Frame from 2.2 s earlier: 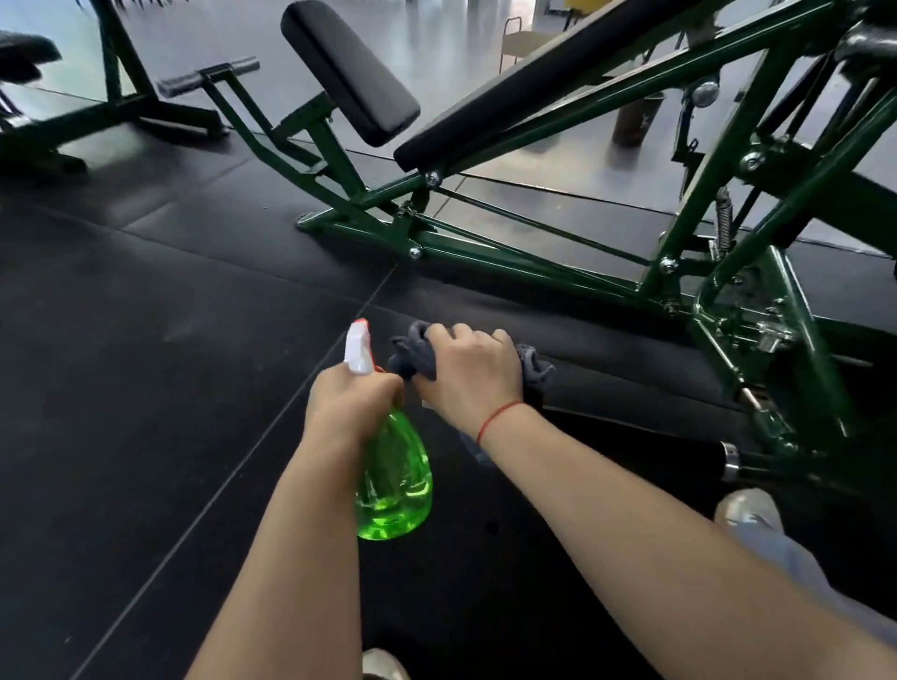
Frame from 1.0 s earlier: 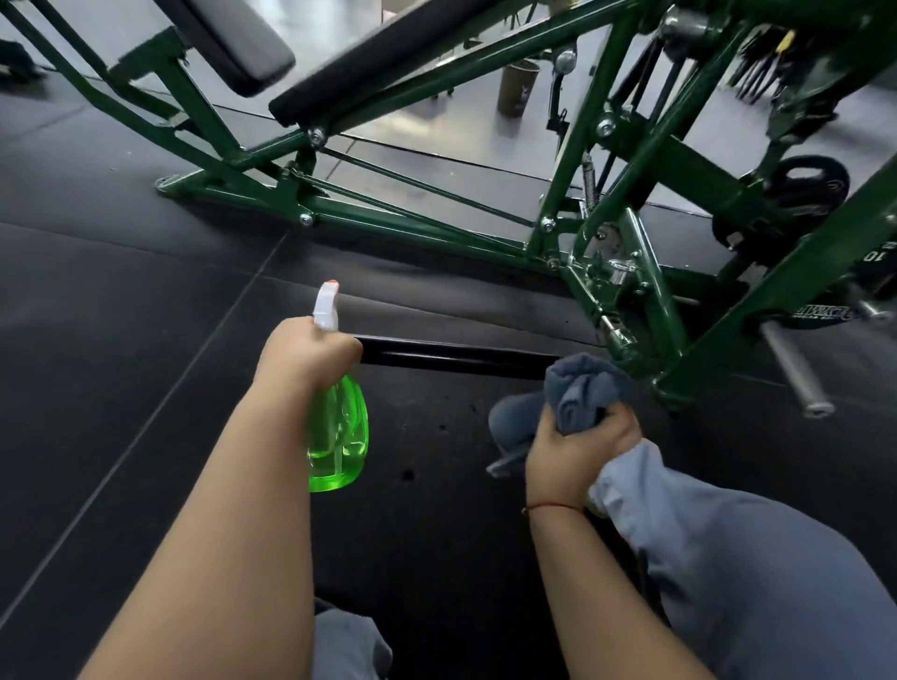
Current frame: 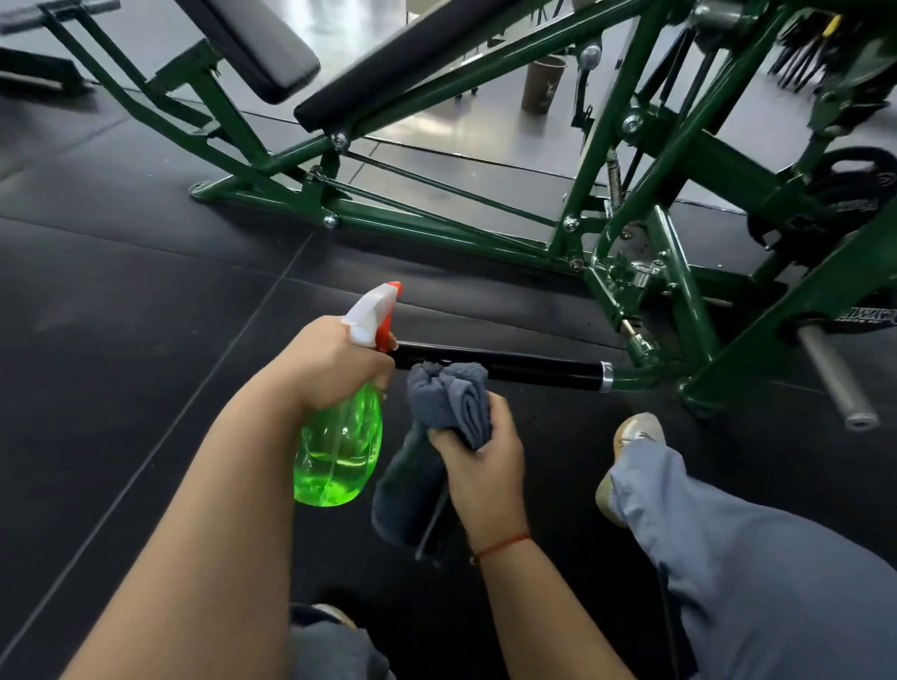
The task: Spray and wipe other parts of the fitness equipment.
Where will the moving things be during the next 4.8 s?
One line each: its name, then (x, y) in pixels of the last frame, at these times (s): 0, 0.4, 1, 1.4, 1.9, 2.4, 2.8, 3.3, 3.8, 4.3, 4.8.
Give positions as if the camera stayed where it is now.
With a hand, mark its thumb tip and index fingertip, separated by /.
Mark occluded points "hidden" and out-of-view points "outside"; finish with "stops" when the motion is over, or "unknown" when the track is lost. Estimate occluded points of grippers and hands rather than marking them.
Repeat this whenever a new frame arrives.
green spray bottle: (343, 421) (487, 448) (534, 427) (525, 427) (524, 421) (520, 424) (521, 428) (519, 426) (523, 428) (532, 418) (562, 427)
blue-gray cleaning cloth: (437, 432) (716, 403) (629, 379) (639, 370) (614, 359) (641, 358) (665, 409) (640, 342) (642, 408) (657, 410) (651, 350)
left hand: (389, 381)/(406, 290) (540, 410)/(584, 352) (571, 376)/(591, 348) (577, 375)/(576, 347) (576, 374)/(568, 346) (558, 373)/(578, 342) (562, 373)/(590, 326) (565, 372)/(590, 318) (556, 364)/(584, 323) (574, 364)/(592, 309) (618, 369)/(613, 337)
right hand: (429, 427)/(451, 396) (733, 367)/(756, 354) (596, 345)/(595, 342) (562, 350)/(583, 368) (633, 345)/(629, 345) (659, 335)/(665, 330) (675, 384)/(688, 373) (632, 321)/(645, 319) (667, 364)/(637, 356) (692, 368)/(681, 370) (646, 347)/(659, 352)

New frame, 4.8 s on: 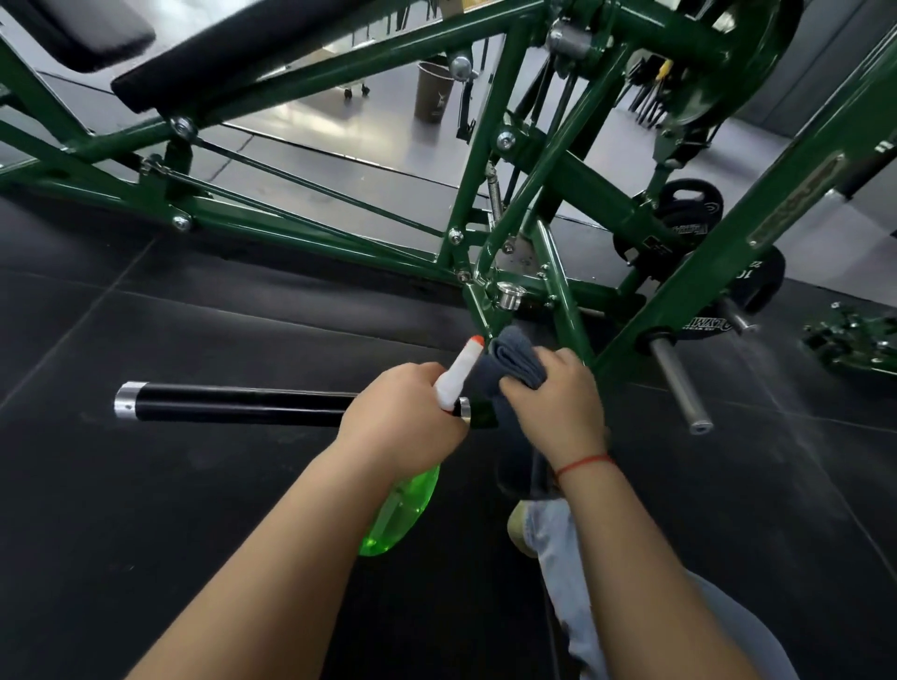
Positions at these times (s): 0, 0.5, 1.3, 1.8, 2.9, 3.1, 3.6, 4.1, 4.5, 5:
green spray bottle: (409, 484) (412, 488) (412, 490) (414, 494) (402, 483) (385, 488) (387, 481) (383, 476) stops
blue-gray cleaning cloth: (510, 381) (473, 329) (522, 327) (541, 350) (537, 299) (522, 295) (489, 307) (478, 320) (503, 325) (535, 339)
left hand: (466, 414)/(469, 370) (456, 406)/(448, 404) (453, 401)/(446, 398) (456, 398)/(447, 396) (433, 404)/(435, 385) (412, 405)/(417, 386) (415, 403)/(423, 370) (409, 400)/(415, 378) (413, 397)/(429, 341) (415, 398)/(435, 328)
right hand: (505, 378)/(517, 383) (476, 343)/(461, 324) (522, 302)/(517, 308) (532, 314)/(525, 324) (474, 323)/(467, 313) (459, 326)/(460, 321) (446, 364)/(449, 342) (467, 338)/(476, 308) (489, 333)/(493, 307) (539, 303)/(538, 317)

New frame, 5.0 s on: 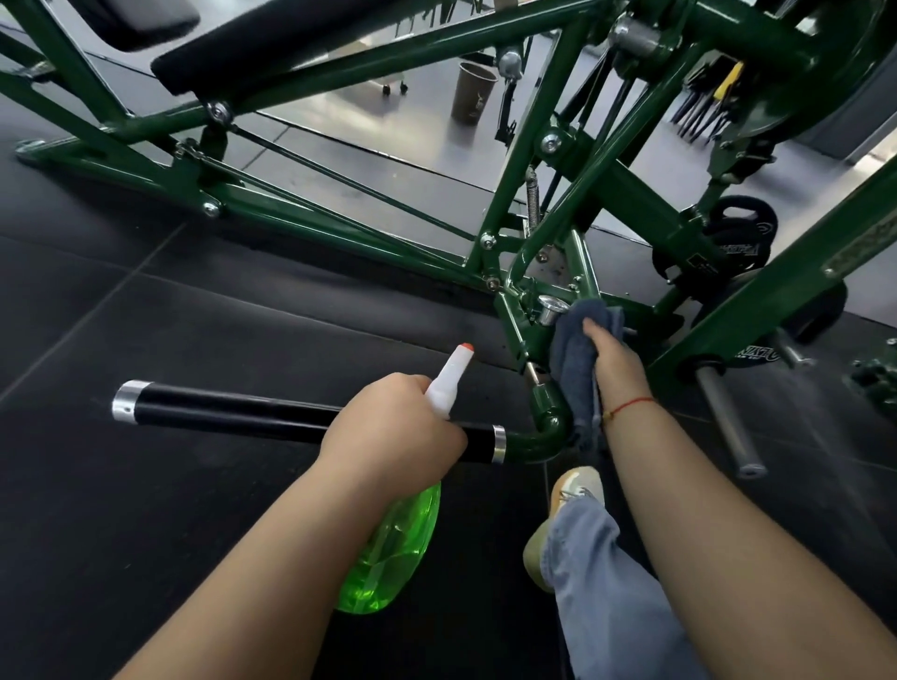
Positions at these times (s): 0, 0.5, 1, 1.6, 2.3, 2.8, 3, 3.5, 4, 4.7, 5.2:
green spray bottle: (397, 516) (392, 523) (392, 521) (388, 511) (289, 544) (241, 534) (205, 555) (24, 560) outside outside outside
blue-gray cleaning cloth: (576, 362) (544, 326) (573, 379) (527, 485) (581, 451) (498, 442) (507, 452) (285, 400) (115, 378) (432, 423) (204, 394)
left hand: (444, 425)/(472, 346) (441, 425)/(470, 364) (444, 427)/(470, 349) (446, 442)/(470, 373) (364, 463)/(410, 397) (320, 443)/(369, 333) (289, 451)/(342, 353) (101, 438)/(129, 377) outside (28, 426)/(34, 372) outside
right hand: (585, 323)/(580, 337) (521, 314)/(526, 312) (558, 341)/(552, 351) (558, 420)/(534, 434) (598, 414)/(619, 422) (482, 401)/(517, 412) (498, 399)/(522, 419) (250, 420)/(303, 402) (81, 410)/(132, 382) (391, 367)/(414, 377) (150, 325)/(187, 338)

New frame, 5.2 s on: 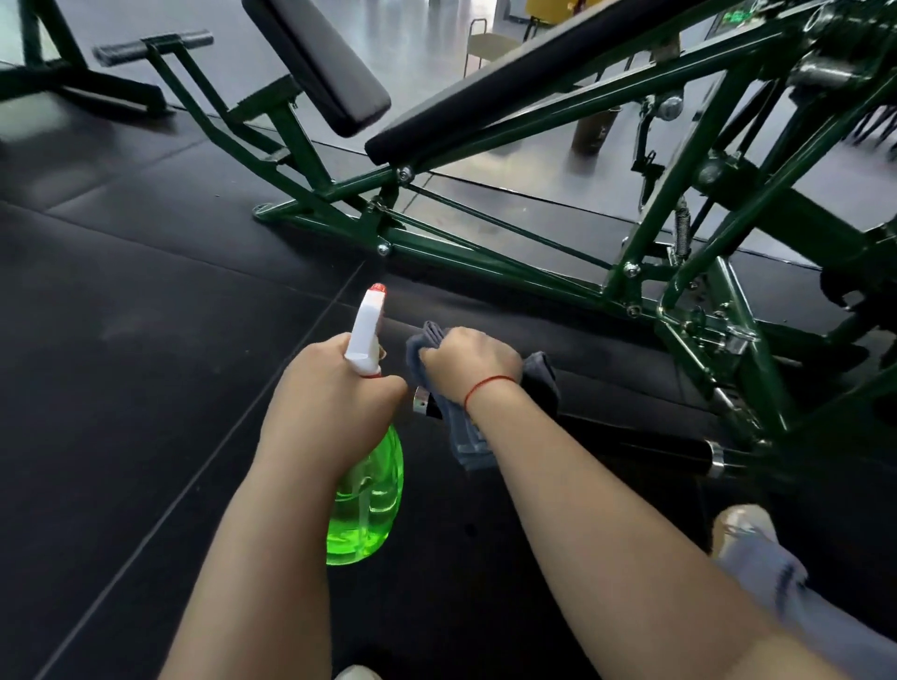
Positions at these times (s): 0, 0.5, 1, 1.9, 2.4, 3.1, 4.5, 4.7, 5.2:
green spray bottle: (367, 470) (350, 477) (395, 479) (382, 476) (333, 497) outside (650, 349) (655, 276) outside
blue-gray cleaning cloth: (460, 397) (465, 427) (526, 509) (559, 458) (413, 493) (583, 568) (730, 241) (707, 185) outside
left hand: (385, 387)/(382, 362) (372, 393)/(368, 352) (427, 410)/(438, 375) (405, 389)/(401, 365) (366, 412)/(371, 349) (528, 622)/(529, 495) (657, 301)/(675, 291) (669, 221)/(665, 226) outside
right hand: (432, 344)/(445, 354) (395, 451)/(385, 443) (515, 501)/(527, 477) (594, 458)/(589, 434) (425, 469)/(411, 473) (621, 500)/(582, 500) (754, 139)/(763, 126) (733, 92)/(745, 97) outside

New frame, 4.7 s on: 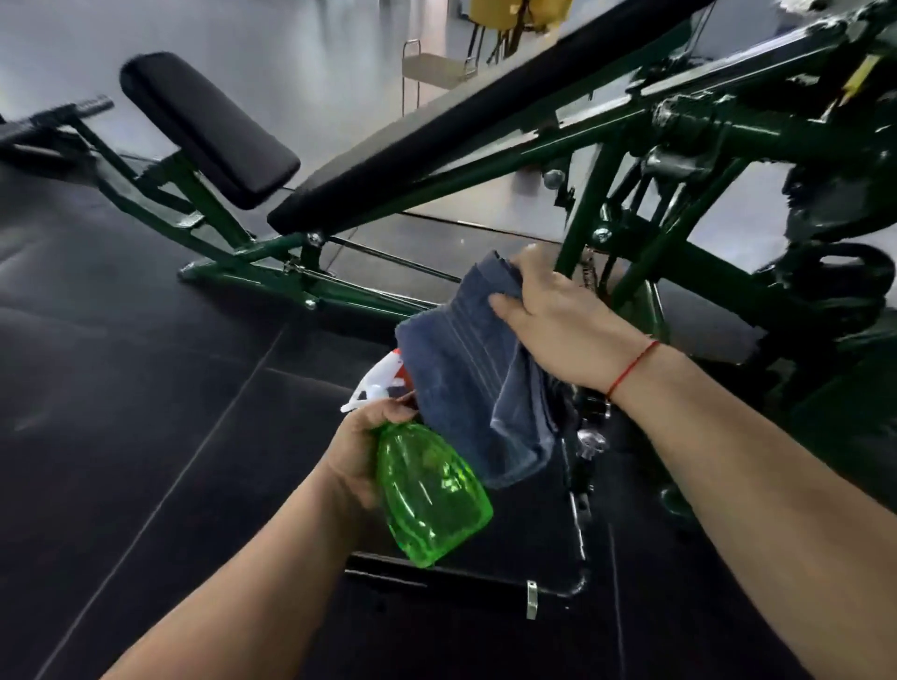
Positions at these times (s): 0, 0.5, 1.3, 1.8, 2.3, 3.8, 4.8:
green spray bottle: (423, 474) (457, 293) hidden outside outside outside (443, 21)
blue-gray cleaning cloth: (479, 372) (545, 173) hidden hidden outside outside (601, 85)
left hand: (430, 424)/(450, 405) (465, 221)/(496, 213) unknown
right hand: (491, 288)/(511, 282) (554, 85)/(589, 78) unknown

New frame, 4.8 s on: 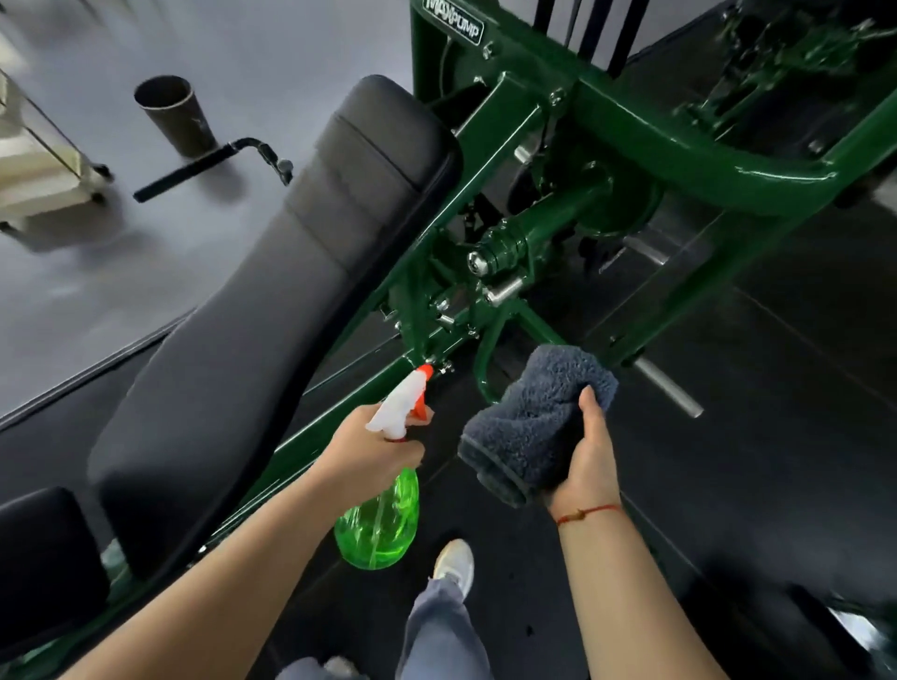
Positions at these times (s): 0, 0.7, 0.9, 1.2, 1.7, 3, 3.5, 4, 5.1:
green spray bottle: (381, 498) (410, 418) (400, 419) (388, 425) (369, 443) (349, 431) (346, 422) (353, 427) (353, 433)
blue-gray cleaning cloth: (535, 421) (489, 378) (471, 373) (457, 373) (447, 380) (421, 383) (382, 431) (443, 394) (417, 401)
left hand: (414, 455)/(433, 419) (425, 396)/(437, 381) (414, 399)/(424, 384) (409, 408)/(423, 390) (389, 421)/(400, 398) (366, 405)/(374, 389) (363, 396)/(372, 373) (368, 403)/(367, 394) (371, 412)/(375, 411)
right hand: (578, 391)/(546, 392) (505, 358)/(508, 360) (483, 356)/(490, 355) (456, 361)/(463, 357) (444, 369)/(457, 366) (427, 387)/(426, 371) (371, 413)/(374, 404) (445, 387)/(457, 390) (416, 387)/(422, 392)

